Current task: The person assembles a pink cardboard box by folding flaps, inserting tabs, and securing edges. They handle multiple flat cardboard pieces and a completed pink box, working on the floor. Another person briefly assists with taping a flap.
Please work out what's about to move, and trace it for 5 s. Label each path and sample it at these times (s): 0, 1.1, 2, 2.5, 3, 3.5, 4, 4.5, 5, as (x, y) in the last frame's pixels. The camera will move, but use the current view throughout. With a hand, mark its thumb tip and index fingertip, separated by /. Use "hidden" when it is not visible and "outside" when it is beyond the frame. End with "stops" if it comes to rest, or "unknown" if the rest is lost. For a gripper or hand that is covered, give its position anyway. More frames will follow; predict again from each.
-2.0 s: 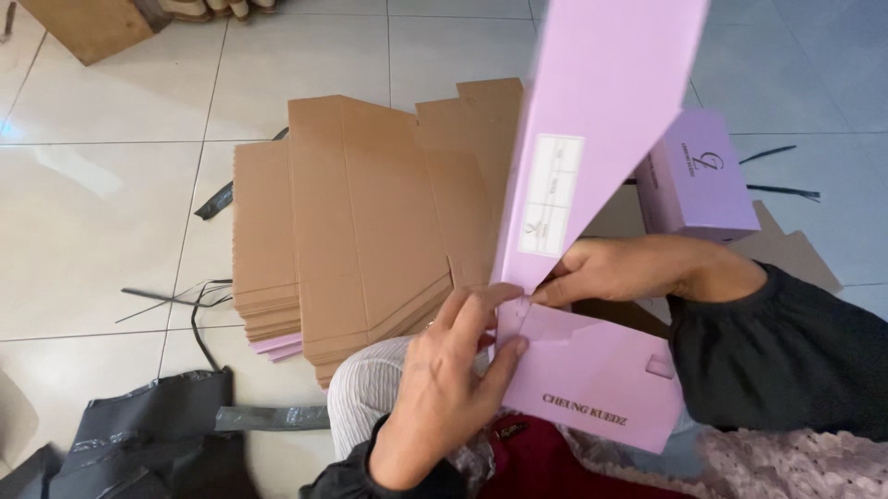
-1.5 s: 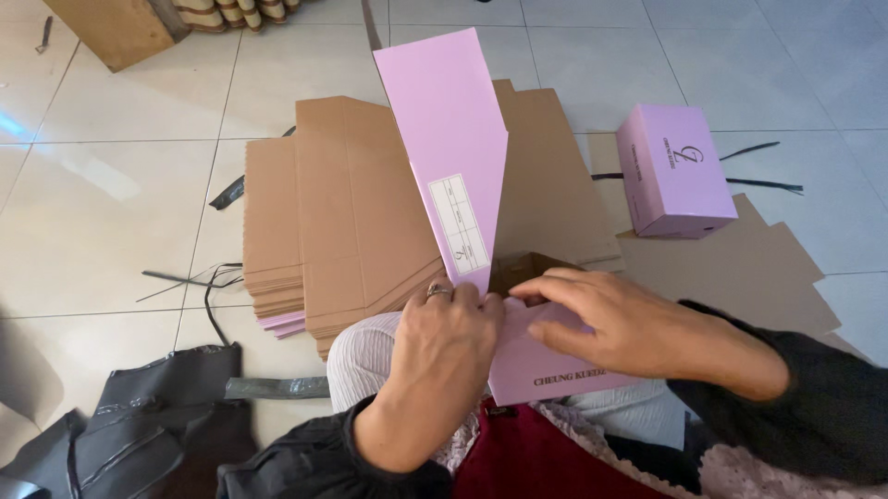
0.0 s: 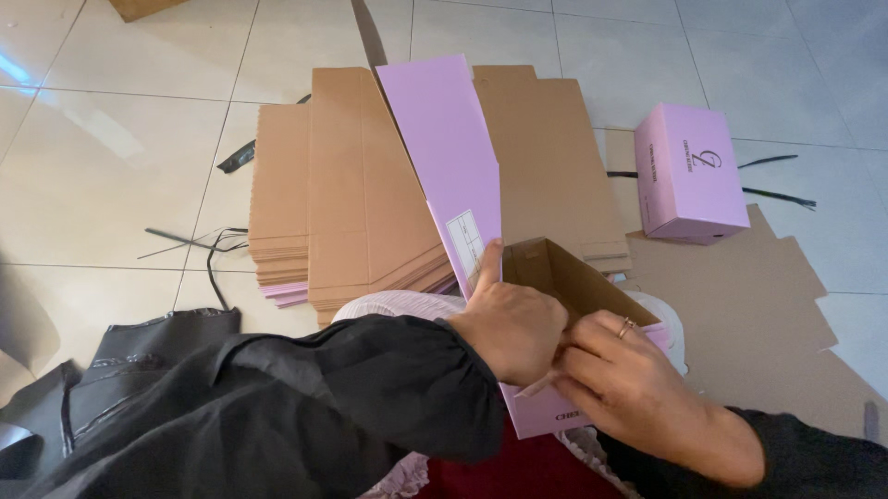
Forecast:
pink cardboard box with open lid: (499, 263) (488, 253) (479, 265) (488, 281) (491, 259) (494, 250) (491, 249) (486, 239) (485, 241)
left hand: (527, 364)/(531, 350) (547, 379)/(542, 347) (549, 275)/(545, 277) (556, 283)/(560, 274) (558, 250)/(561, 237) (561, 239)/(564, 225) (568, 235)/(570, 224) (572, 237)/(562, 221) (568, 233)/(560, 217)
right hand: (559, 383)/(561, 370) (580, 364)/(590, 360) (576, 305)/(576, 293) (585, 302)/(586, 269) (586, 252)/(585, 220) (583, 235)/(580, 194) (580, 225)/(586, 189) (570, 236)/(581, 201) (584, 224)/(578, 187)

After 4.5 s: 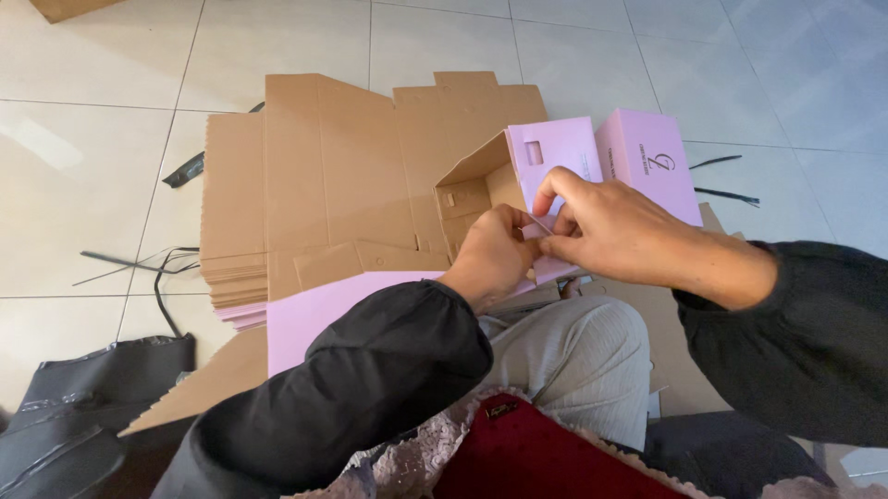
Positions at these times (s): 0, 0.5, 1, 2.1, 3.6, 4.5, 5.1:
pink cardboard box with open lid: (455, 249) (454, 251) (448, 251) (445, 247) (450, 235) (465, 266) (476, 294)
left hand: (540, 243)/(529, 228) (536, 240)/(528, 224) (532, 234)/(526, 220) (524, 220)/(524, 208) (512, 268)/(512, 235) (554, 339)/(539, 342) (563, 346)/(562, 342)
right hand: (538, 245)/(547, 210) (551, 232)/(543, 196) (532, 230)/(537, 193) (545, 219)/(564, 230) (546, 238)/(550, 217) (624, 360)/(611, 337) (629, 391)/(625, 368)

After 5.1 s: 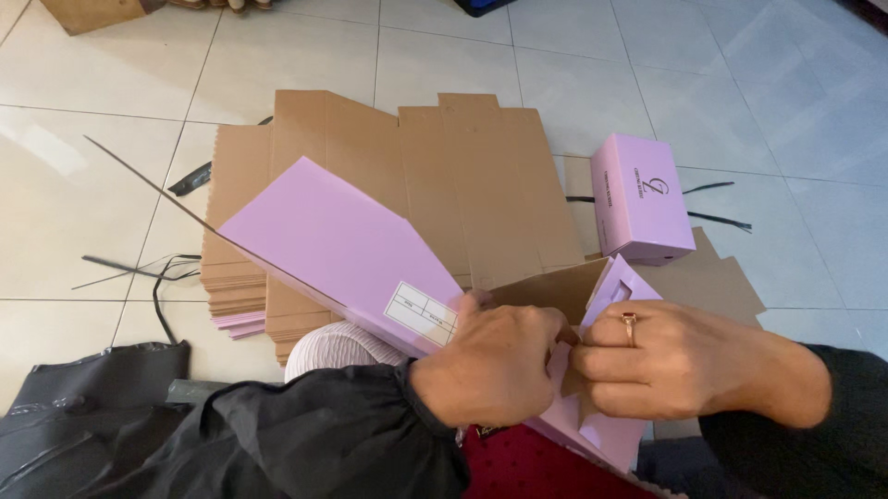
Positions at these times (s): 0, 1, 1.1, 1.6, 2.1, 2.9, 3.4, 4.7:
left hand: (556, 361)/(555, 358) (542, 361)/(556, 360) (546, 362)/(551, 359) (534, 350)/(553, 353) (533, 331)/(543, 335) (527, 333)/(536, 332) (527, 327)/(540, 332) (524, 313)/(527, 309)
right hand: (619, 407)/(616, 384) (607, 406)/(615, 388) (603, 402)/(617, 385) (592, 390)/(598, 378) (580, 373)/(569, 364) (580, 369)/(557, 359) (581, 361)/(560, 354) (560, 353)/(560, 346)

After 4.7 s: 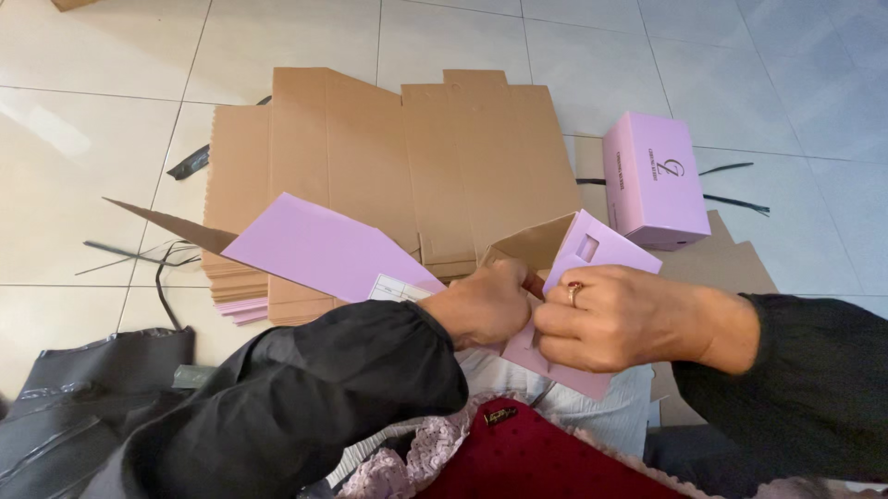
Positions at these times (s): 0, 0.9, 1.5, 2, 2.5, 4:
pink cardboard box with open lid: (479, 284) (487, 281) (465, 286) (497, 296) (509, 316) (511, 320)
left hand: (531, 302)/(534, 298) (468, 297)/(463, 276) (503, 336)/(485, 331) (522, 390)/(496, 387) (522, 413)/(509, 416) (528, 407)/(519, 410)
right hand: (568, 345)/(568, 338) (535, 323)/(535, 312) (549, 319)/(545, 307) (551, 405)/(541, 359) (571, 445)/(572, 431) (569, 455)/(590, 449)

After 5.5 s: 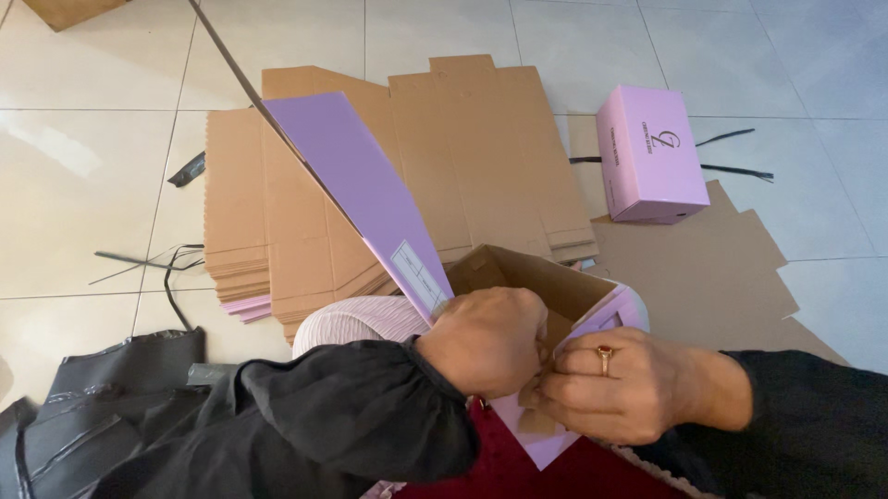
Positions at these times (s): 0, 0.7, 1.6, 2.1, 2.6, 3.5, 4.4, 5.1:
pink cardboard box with open lid: (465, 291) (457, 273) (454, 282) (474, 265) (478, 264) (458, 228) stops
left hand: (525, 362)/(529, 351) (534, 314)/(537, 303) (470, 356)/(466, 314) (465, 364)/(468, 325) (481, 361)/(473, 341) (442, 328)/(439, 315) (432, 325)/(434, 303) (429, 319)/(446, 299)
right hand: (552, 408)/(546, 396) (564, 376)/(539, 356) (520, 349)/(518, 313) (500, 351)/(526, 321) (508, 351)/(511, 333) (452, 322)/(453, 310) (467, 325)/(465, 288) (476, 332)/(474, 314)

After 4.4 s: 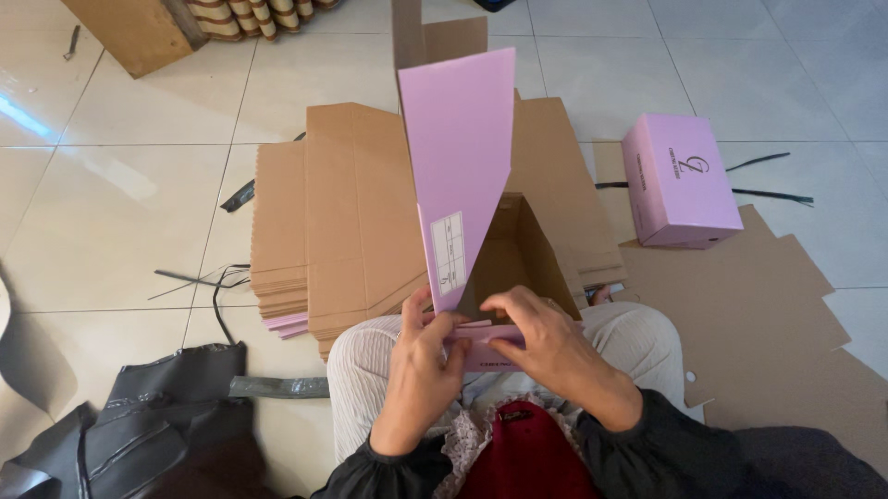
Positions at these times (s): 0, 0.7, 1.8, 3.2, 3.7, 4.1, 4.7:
pink cardboard box with open lid: (479, 256) (483, 255) (506, 272) (468, 286) stops
left hand: (460, 344)/(462, 323) (457, 338)/(474, 318) (488, 350)/(481, 357) (513, 391)/(502, 372) (514, 389)/(505, 372) (511, 382)/(507, 371) (519, 387)/(506, 360)
right hand: (494, 346)/(492, 309) (502, 352)/(500, 335) (510, 377)/(510, 368) (527, 404)/(530, 399) (529, 408)/(528, 398) (524, 408)/(531, 402) (530, 392)/(532, 374)

